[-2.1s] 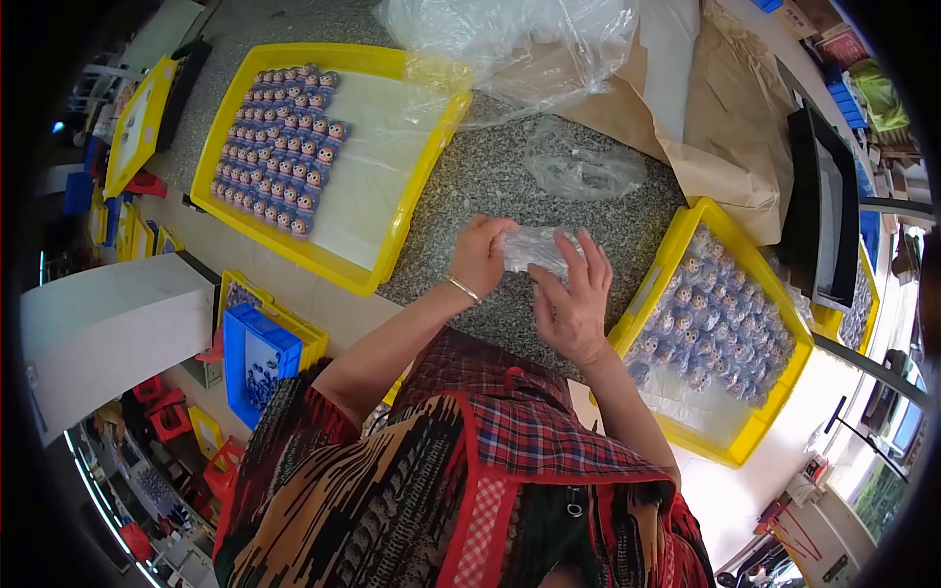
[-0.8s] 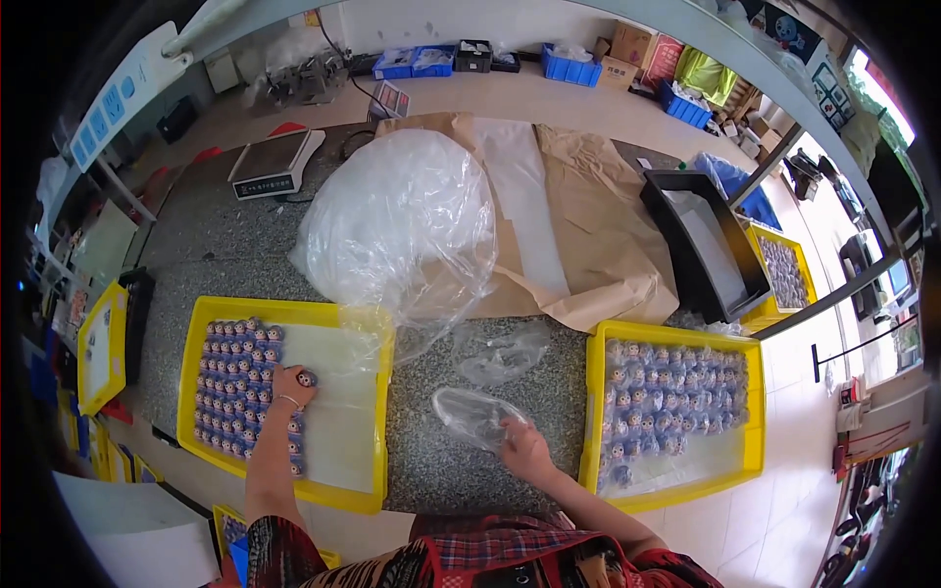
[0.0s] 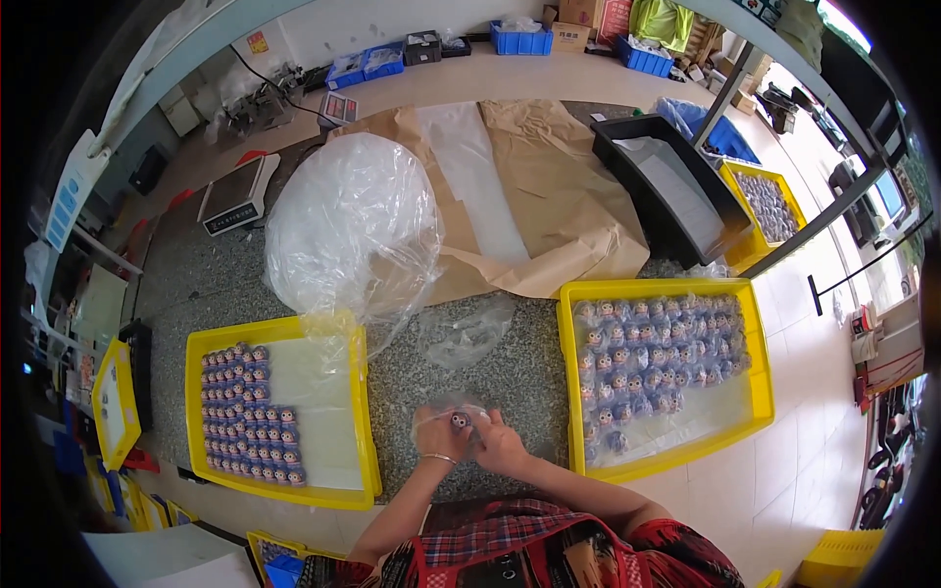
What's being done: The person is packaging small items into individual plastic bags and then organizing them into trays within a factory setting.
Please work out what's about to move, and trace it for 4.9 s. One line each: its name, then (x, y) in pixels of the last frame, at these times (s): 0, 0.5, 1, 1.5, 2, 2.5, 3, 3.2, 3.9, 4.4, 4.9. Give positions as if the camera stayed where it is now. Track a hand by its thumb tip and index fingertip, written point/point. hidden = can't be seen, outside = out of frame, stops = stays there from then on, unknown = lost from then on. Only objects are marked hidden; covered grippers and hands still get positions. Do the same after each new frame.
small clear plastic bag: (459, 419) (453, 422) (464, 413) (460, 406) (626, 406) (694, 383) (687, 404) stops
pair of purple doll figurines: (460, 420) (448, 411) (450, 416) (447, 404) (627, 407) (694, 383) (687, 404) stops
small clear plastic bag: hidden hidden hidden hidden hidden hidden hidden hidden (405, 290) (453, 399) (464, 420)
left hand: (467, 429)/(454, 410) (418, 462)/(413, 445) (448, 436)/(452, 413) (444, 407)/(445, 384) (620, 418)/(627, 394) (696, 389)/(698, 377) (611, 342)/(611, 333) (419, 288)/(416, 281) (407, 309)/(404, 308) (433, 430)/(426, 423) (431, 418)/(423, 410)
right hand: (477, 441)/(470, 404) (511, 449)/(499, 428) (475, 444)/(466, 430) (479, 431)/(467, 420) (664, 406)/(650, 387) (701, 388)/(701, 385) (694, 411)/(715, 398) (686, 392)/(706, 373) (533, 422)/(530, 405) (481, 385)/(476, 382) (486, 412)/(481, 409)

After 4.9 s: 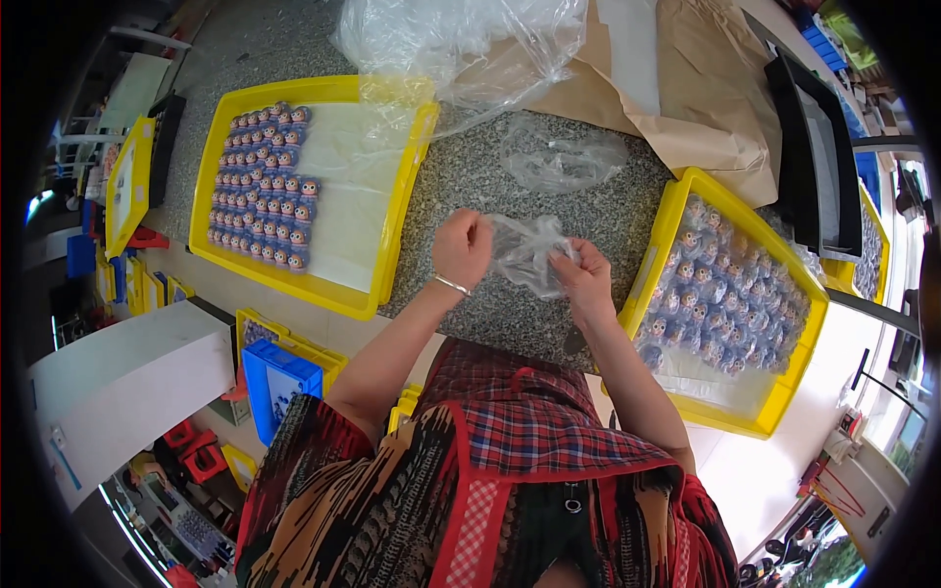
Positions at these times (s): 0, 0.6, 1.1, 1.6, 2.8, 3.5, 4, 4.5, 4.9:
small clear plastic bag: (528, 251) (524, 280) (547, 288) (538, 245) (527, 269) (546, 252) (536, 242) (692, 336) (694, 342)
pair of purple doll figurines: (301, 187) (301, 187) (307, 185) (313, 184) (525, 257) (534, 261) (525, 235) (690, 337) (694, 342)
left hand: (488, 233)/(481, 221) (488, 269)/(471, 281) (333, 194)/(310, 177) (327, 191)/(315, 171) (476, 312)/(485, 281) (514, 270)/(532, 250) (515, 235)/(523, 214) (674, 339)/(696, 323) (677, 353)/(686, 336)
right hand: (560, 253)/(554, 246) (550, 296)/(545, 280) (575, 315)/(580, 285) (570, 275)/(571, 236) (566, 334)/(572, 301) (537, 306)/(531, 284) (542, 286)/(536, 273) (719, 348)/(711, 329) (703, 349)/(701, 352)

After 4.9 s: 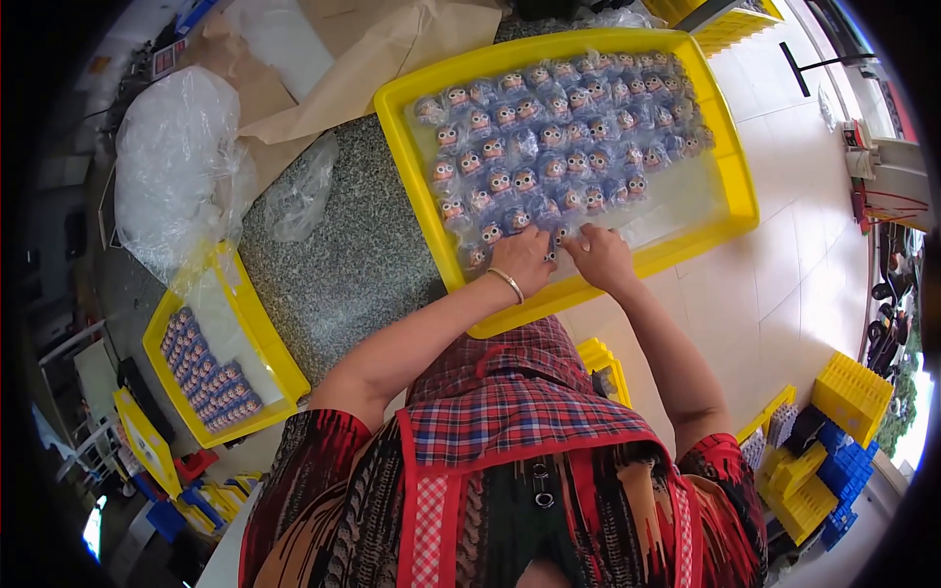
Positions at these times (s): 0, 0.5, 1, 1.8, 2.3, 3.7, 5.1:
small clear plastic bag: (560, 240) (562, 273) stops
pair of purple doll figurines: (560, 240) (562, 273) stops
small clear plastic bag: hidden hidden hidden (287, 326) (326, 320) (325, 333) (320, 323)
left hand: (548, 267)/(543, 243) (307, 202)/(305, 197) (221, 222)/(218, 219) (271, 331)/(262, 309) (292, 343)/(285, 325) (319, 360)/(311, 342) (242, 385)/(228, 362)
right hand: (571, 239)/(579, 241) (575, 278)/(591, 278) (436, 309)/(438, 283) (325, 316)/(295, 287) (367, 292)/(351, 275) (354, 338)/(347, 328) (366, 320)/(331, 277)

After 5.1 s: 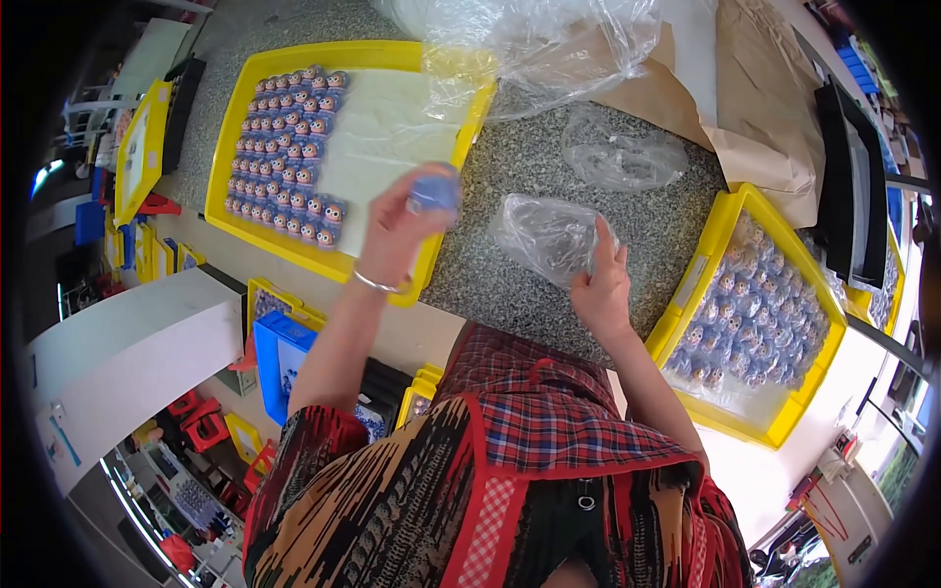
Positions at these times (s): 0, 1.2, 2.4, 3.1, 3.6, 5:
small clear plastic bag: (550, 237) (537, 233) (670, 315) (735, 360) (712, 370) (712, 370)
pair of purple doll figurines: (432, 193) (530, 244) (677, 318) (735, 360) (712, 370) (712, 370)
left hand: (449, 218)/(449, 177) (511, 247)/(520, 225) (652, 307)/(674, 295) (725, 363)/(739, 348) (637, 91)/(635, 89) (510, 201)/(503, 167)
right hand: (591, 276)/(608, 220) (550, 287)/(544, 262) (705, 325)/(698, 300) (736, 368)/(734, 371) (740, 367)/(754, 354) (602, 240)/(600, 233)

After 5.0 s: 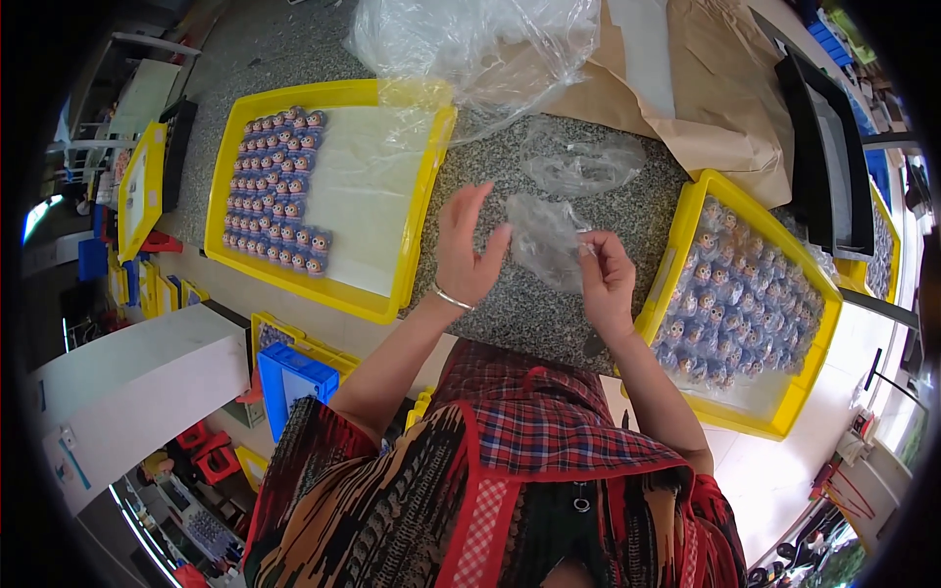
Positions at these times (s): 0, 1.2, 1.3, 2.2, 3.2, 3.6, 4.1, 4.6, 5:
small clear plastic bag: (545, 241) (518, 294) (516, 297) (533, 251) (528, 278) (541, 262) (588, 296) (783, 364) (771, 346)
pair of purple doll figurines: (312, 240) (312, 240) (312, 240) (348, 225) (528, 271) (532, 257) (583, 305) (783, 364) (771, 346)
left hand: (493, 221)/(483, 189) (463, 287)/(474, 259) (440, 276)/(437, 243) (365, 234)/(350, 210) (457, 295)/(461, 281) (529, 258)/(535, 225) (577, 258)/(601, 247) (775, 367)/(788, 354) (763, 351)/(775, 337)
right hand: (584, 250)/(581, 244) (566, 308)/(566, 295) (558, 312)/(558, 298) (570, 292)/(575, 252) (577, 342)/(577, 307) (549, 310)/(536, 291) (611, 303)/(605, 287) (788, 381)/(790, 370) (768, 349)/(769, 345)

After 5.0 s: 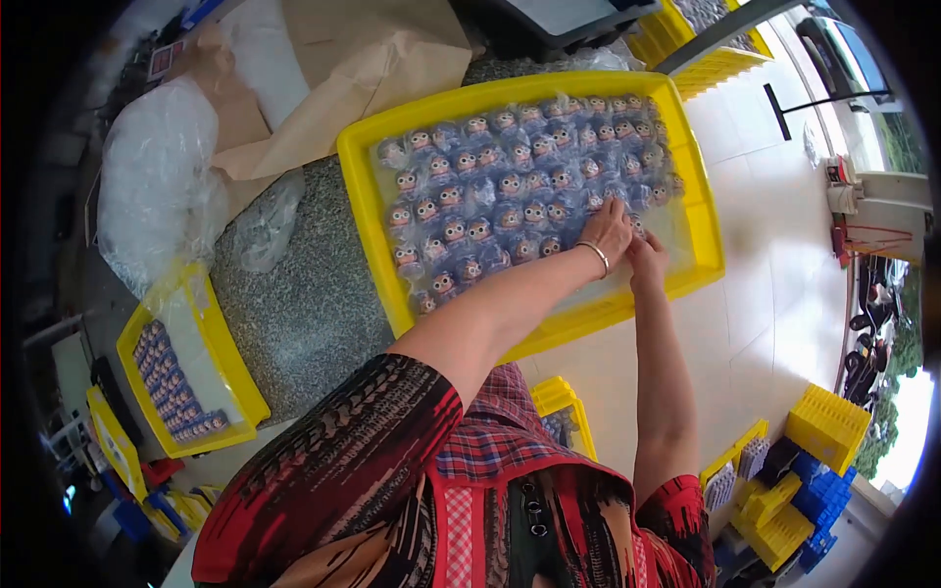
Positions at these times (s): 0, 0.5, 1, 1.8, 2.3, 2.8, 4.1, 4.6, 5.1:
small clear plastic bag: (632, 226) (587, 277) (587, 277) hidden hidden hidden hidden hidden hidden
pair of purple doll figurines: (632, 226) (587, 277) (587, 277) hidden hidden hidden hidden hidden hidden
small clear plastic bag: hidden hidden (192, 234) (286, 343) (256, 360) (298, 362) (276, 367) (294, 354) (284, 345)
pair of purple doll figurines: (213, 422) (213, 422) (213, 422) (213, 422) (213, 422) (213, 422) (213, 422) (233, 423) (215, 398)
left hand: (615, 243)/(621, 217) (214, 219)/(213, 217) (205, 245)/(200, 241) (260, 360)/(261, 351) (261, 367)/(253, 362) (297, 416)/(278, 390) (248, 412)/(256, 409) (239, 432)/(225, 419) (218, 409)/(211, 392)
right hand: (629, 233)/(634, 225) (570, 277)/(585, 254) (323, 311)/(324, 289) (325, 314)/(316, 302) (314, 326)/(318, 301) (308, 309)/(304, 300) (319, 356)/(308, 339) (321, 362)/(312, 350) (316, 343)/(295, 317)

